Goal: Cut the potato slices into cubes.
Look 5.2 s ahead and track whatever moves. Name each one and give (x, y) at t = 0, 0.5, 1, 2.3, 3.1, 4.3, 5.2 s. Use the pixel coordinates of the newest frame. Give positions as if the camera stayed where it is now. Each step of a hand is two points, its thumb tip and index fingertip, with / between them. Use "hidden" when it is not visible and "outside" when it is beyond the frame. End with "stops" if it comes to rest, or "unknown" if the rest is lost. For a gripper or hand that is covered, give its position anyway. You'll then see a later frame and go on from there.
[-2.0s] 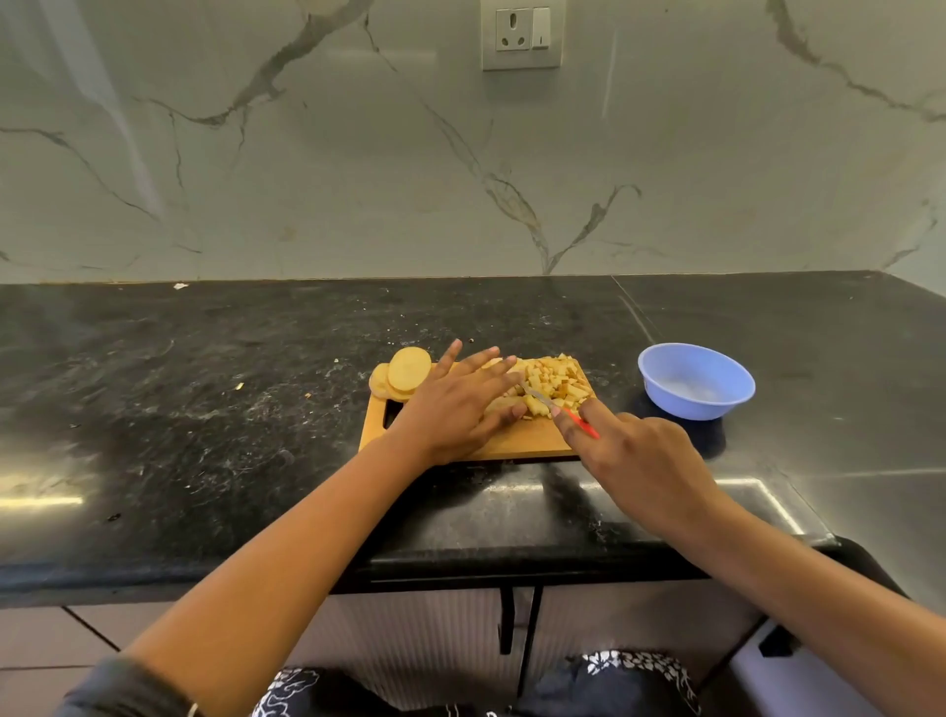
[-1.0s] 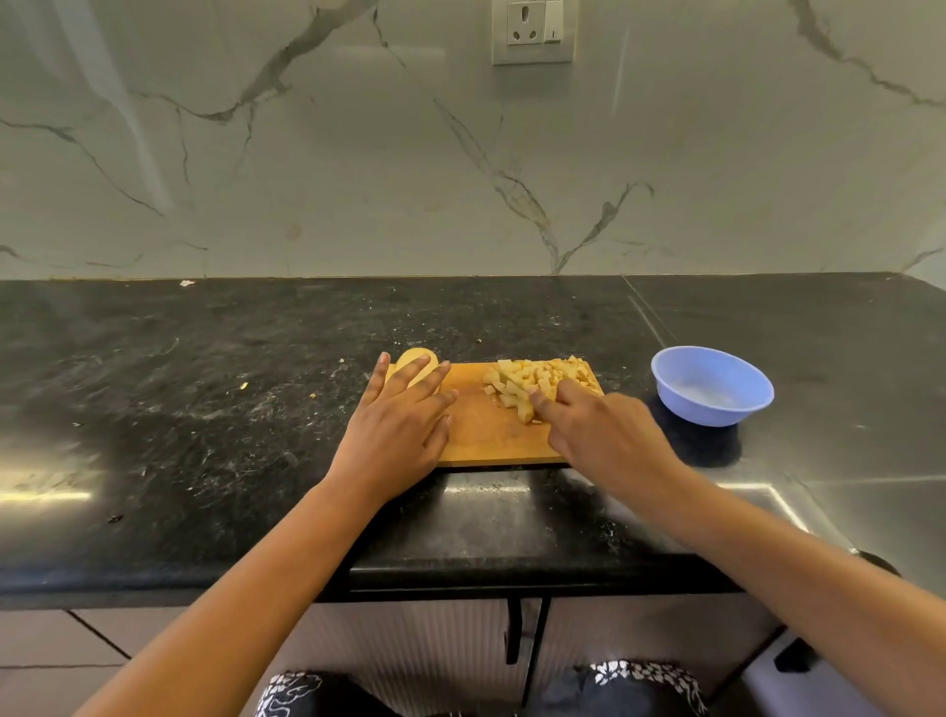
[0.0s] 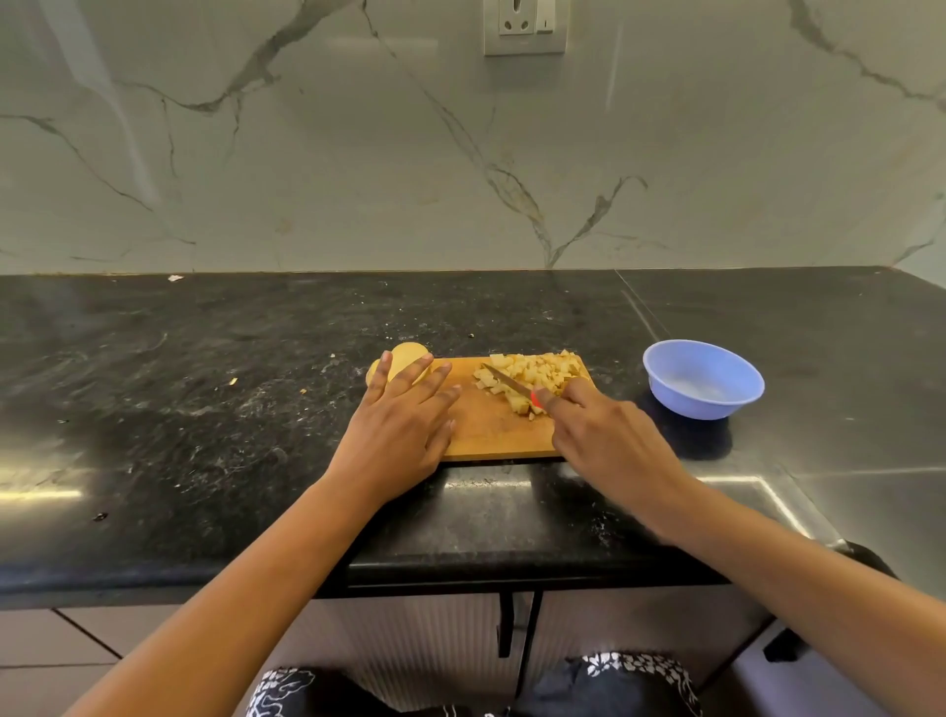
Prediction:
red-handled paring knife: (532, 395) (594, 382) (610, 380) (523, 399) (584, 431) (641, 387) (526, 378)
pile of diced potato: (532, 380) (551, 385) (555, 385) (537, 375) (539, 382) (557, 384) (531, 377)
left hand: (451, 421)/(451, 392) (535, 395)/(543, 341) (521, 378)/(527, 339) (442, 401)/(450, 374) (439, 396)/(445, 362) (552, 379)/(554, 343) (415, 375)/(416, 324)
right hand: (556, 432)/(538, 393) (629, 419)/(596, 381) (649, 407)/(624, 374) (546, 436)/(527, 402) (621, 452)/(586, 420) (683, 412)/(651, 382) (555, 403)/(539, 367)

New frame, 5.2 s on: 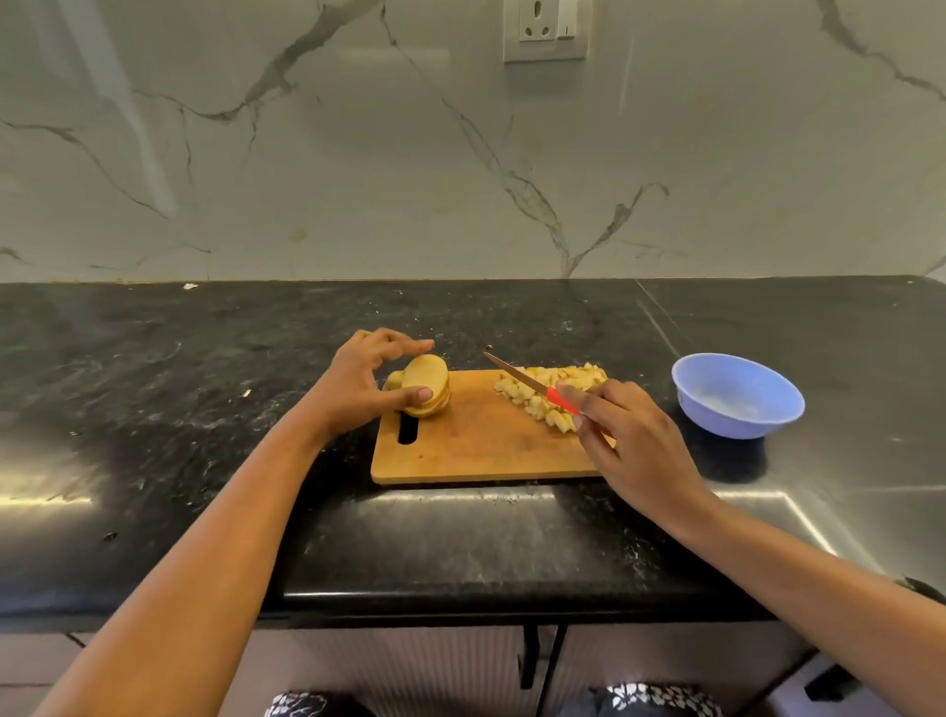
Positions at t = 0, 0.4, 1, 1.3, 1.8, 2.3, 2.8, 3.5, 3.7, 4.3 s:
red-handled paring knife: (550, 393) (545, 394) (546, 396) (545, 395) (545, 397) (547, 395) (552, 394) (560, 409) (555, 413) (532, 421)
round potato slice: (424, 378) (421, 381) (421, 381) (418, 381) (414, 388) (409, 391) (405, 407) (487, 445) (496, 433) (496, 429)
oval potato slice: hidden hidden hidden hidden (419, 426) (418, 425) (426, 417) (409, 396) stops
left hand: (435, 390)/(435, 336) (431, 395)/(429, 343) (429, 398)/(431, 335) (431, 402)/(430, 338) (416, 378)/(427, 342) (406, 372)/(413, 351) (383, 400)/(397, 376) (487, 471)/(494, 424) (502, 453)/(505, 413) (499, 445)/(506, 412)
right hand: (581, 420)/(564, 383) (576, 422)/(556, 385) (578, 426)/(560, 386) (578, 427)/(558, 386) (578, 428)/(557, 386) (578, 427)/(559, 388) (580, 422)/(562, 380) (581, 421)/(560, 380) (576, 423)/(551, 382) (550, 418)/(519, 395)

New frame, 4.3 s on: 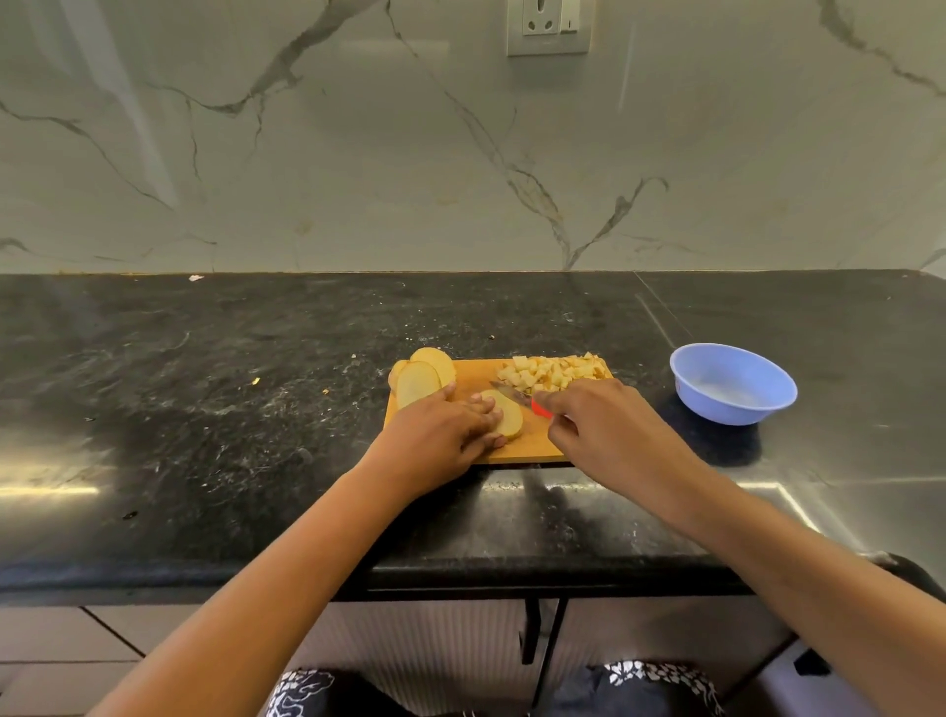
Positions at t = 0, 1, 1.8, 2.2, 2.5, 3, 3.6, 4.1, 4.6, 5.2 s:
red-handled paring knife: (535, 407) (544, 409) (570, 471) (549, 419) (522, 415) (543, 460) (521, 429) (510, 436) (581, 496) (612, 386)
left hand: (503, 430)/(509, 398) (504, 428)/(504, 407) (504, 424)/(506, 398) (497, 430)/(500, 396) (495, 434)/(497, 405) (497, 428)/(500, 395) (484, 445)/(486, 424) (488, 444)/(490, 418) (488, 435)/(495, 414) (484, 424)/(529, 395)
right hand: (553, 403)/(522, 381) (563, 405)/(525, 377) (585, 484)/(546, 428) (572, 420)/(533, 384) (537, 414)/(511, 397) (556, 470)/(526, 417) (537, 429)/(507, 404) (519, 449)/(501, 422) (606, 498)/(556, 454) (629, 408)/(622, 371)

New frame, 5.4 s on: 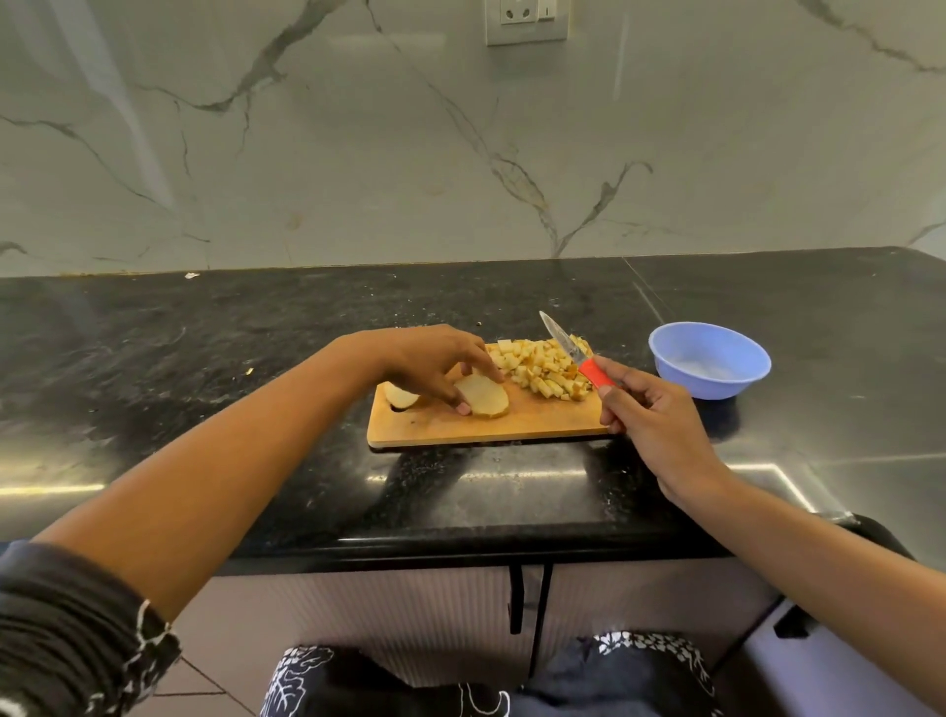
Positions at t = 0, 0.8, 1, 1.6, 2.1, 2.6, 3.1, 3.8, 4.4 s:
red-handled paring knife: (582, 364) (549, 403) (551, 407) (552, 405) (549, 404) (537, 407) (516, 400) (537, 416) (518, 407)
left hand: (473, 406)/(506, 378) (495, 407)/(483, 355) (490, 408)/(483, 360) (491, 403)/(485, 363) (497, 400)/(491, 358) (493, 408)/(493, 372) (493, 398)/(495, 372) (485, 404)/(484, 380) (486, 406)/(483, 384)
right hand: (597, 380)/(593, 350) (571, 420)/(549, 386) (572, 420)/(550, 387) (569, 414)/(545, 380) (567, 411)/(543, 375) (548, 414)/(522, 378) (529, 407)/(507, 382) (550, 421)/(524, 375) (531, 407)/(500, 370)

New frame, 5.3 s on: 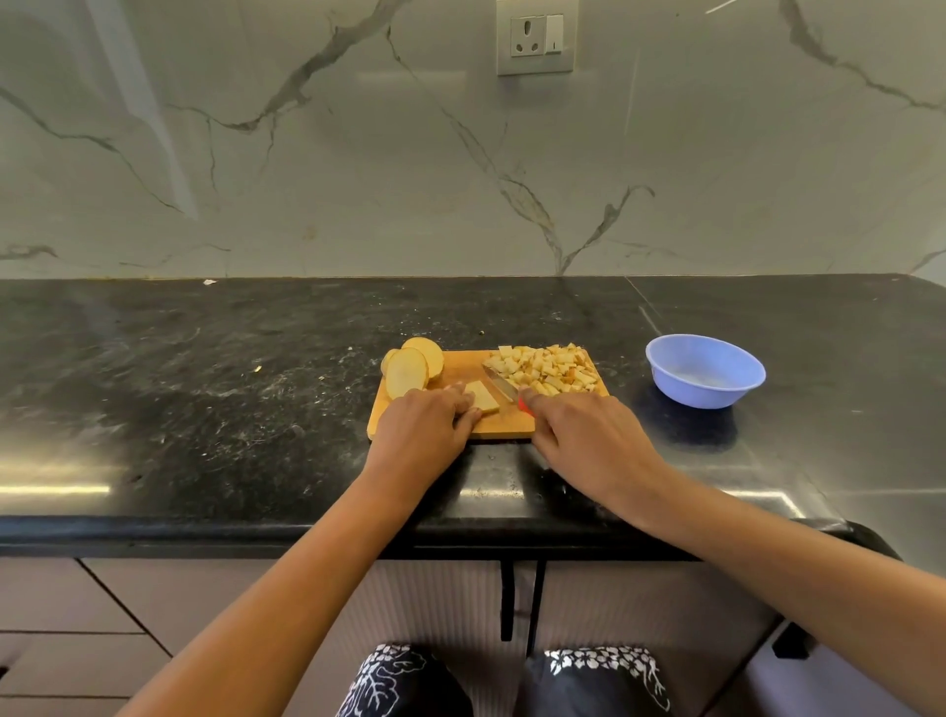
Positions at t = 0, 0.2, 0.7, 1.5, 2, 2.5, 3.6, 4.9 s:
red-handled paring knife: (520, 399) (510, 407) (494, 407) (505, 396) (495, 408) (482, 408) (480, 412) (505, 418)
left hand: (479, 402)/(473, 385) (479, 401)/(476, 385) (476, 399)/(470, 403) (469, 401)/(466, 373) (465, 392)/(458, 409) (466, 394)/(455, 411) (458, 418)/(461, 387) (495, 445)/(498, 390)
right hand: (531, 406)/(508, 364) (525, 409)/(497, 374) (502, 411)/(483, 388) (516, 400)/(496, 361) (506, 407)/(482, 373) (486, 413)/(472, 387) (490, 420)/(467, 377) (515, 428)/(493, 381)

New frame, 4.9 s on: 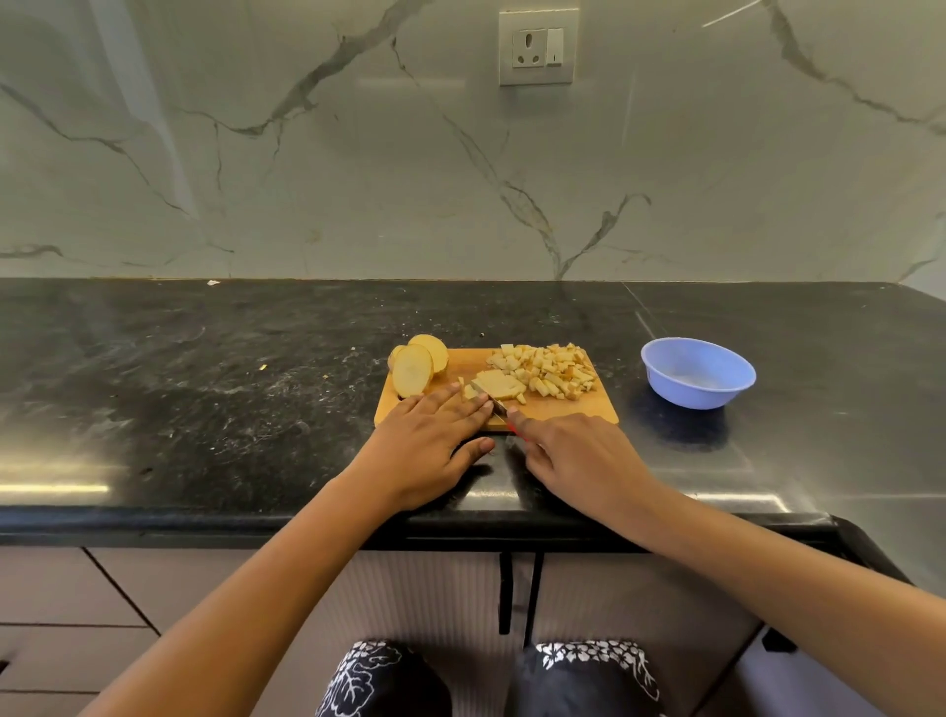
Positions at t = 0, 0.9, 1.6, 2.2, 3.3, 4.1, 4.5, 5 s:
red-handled paring knife: (506, 415) (493, 421) (564, 385) (536, 415) (546, 403) (523, 376) (588, 372) (623, 374)
left hand: (496, 441)/(499, 389) (458, 419)/(455, 393) (502, 415)/(483, 383) (470, 412)/(471, 391) (474, 387)/(473, 365) (445, 391)/(439, 348) (504, 380)/(506, 330) (537, 362)/(543, 326)
right hand: (515, 425)/(494, 380) (513, 435)/(474, 389) (584, 394)/(553, 357) (574, 470)/(544, 426) (570, 422)/(540, 400) (543, 413)/(529, 377) (622, 405)/(586, 370) (649, 399)/(630, 374)

